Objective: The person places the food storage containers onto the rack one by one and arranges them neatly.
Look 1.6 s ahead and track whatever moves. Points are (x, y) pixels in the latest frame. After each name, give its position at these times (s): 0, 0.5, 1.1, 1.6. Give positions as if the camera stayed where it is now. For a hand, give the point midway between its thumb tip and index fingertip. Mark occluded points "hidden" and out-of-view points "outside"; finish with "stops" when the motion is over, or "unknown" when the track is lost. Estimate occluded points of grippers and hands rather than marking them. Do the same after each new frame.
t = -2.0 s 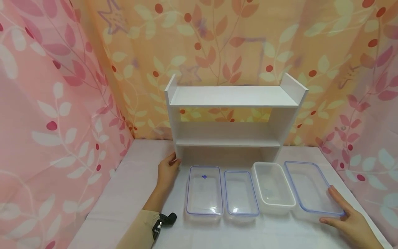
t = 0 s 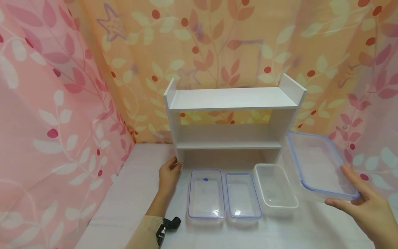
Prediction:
large clear container with blue-rimmed lid: (319, 167) (310, 164) (302, 152) (296, 143)
right hand: (339, 185) (332, 180) (326, 169) (324, 159)

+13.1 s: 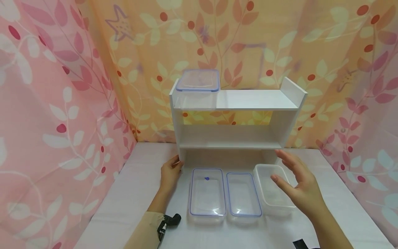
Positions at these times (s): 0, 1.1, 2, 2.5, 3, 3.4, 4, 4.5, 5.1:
right hand: (277, 168) (286, 184) (287, 190) (286, 194) (285, 197) stops

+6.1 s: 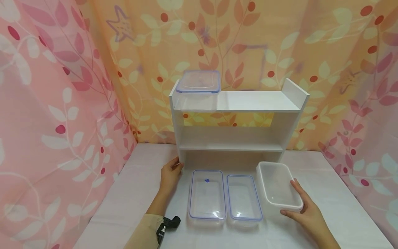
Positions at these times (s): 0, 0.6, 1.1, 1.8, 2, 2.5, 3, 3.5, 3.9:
clear container with white-rimmed lid: (279, 187) (281, 183) (282, 176) (286, 171) (287, 169) (288, 163) (291, 153) (293, 139) (296, 131)
right hand: (289, 197) (291, 191) (293, 185) (299, 179) (301, 177) (303, 172) (308, 162) (310, 147) (312, 135)

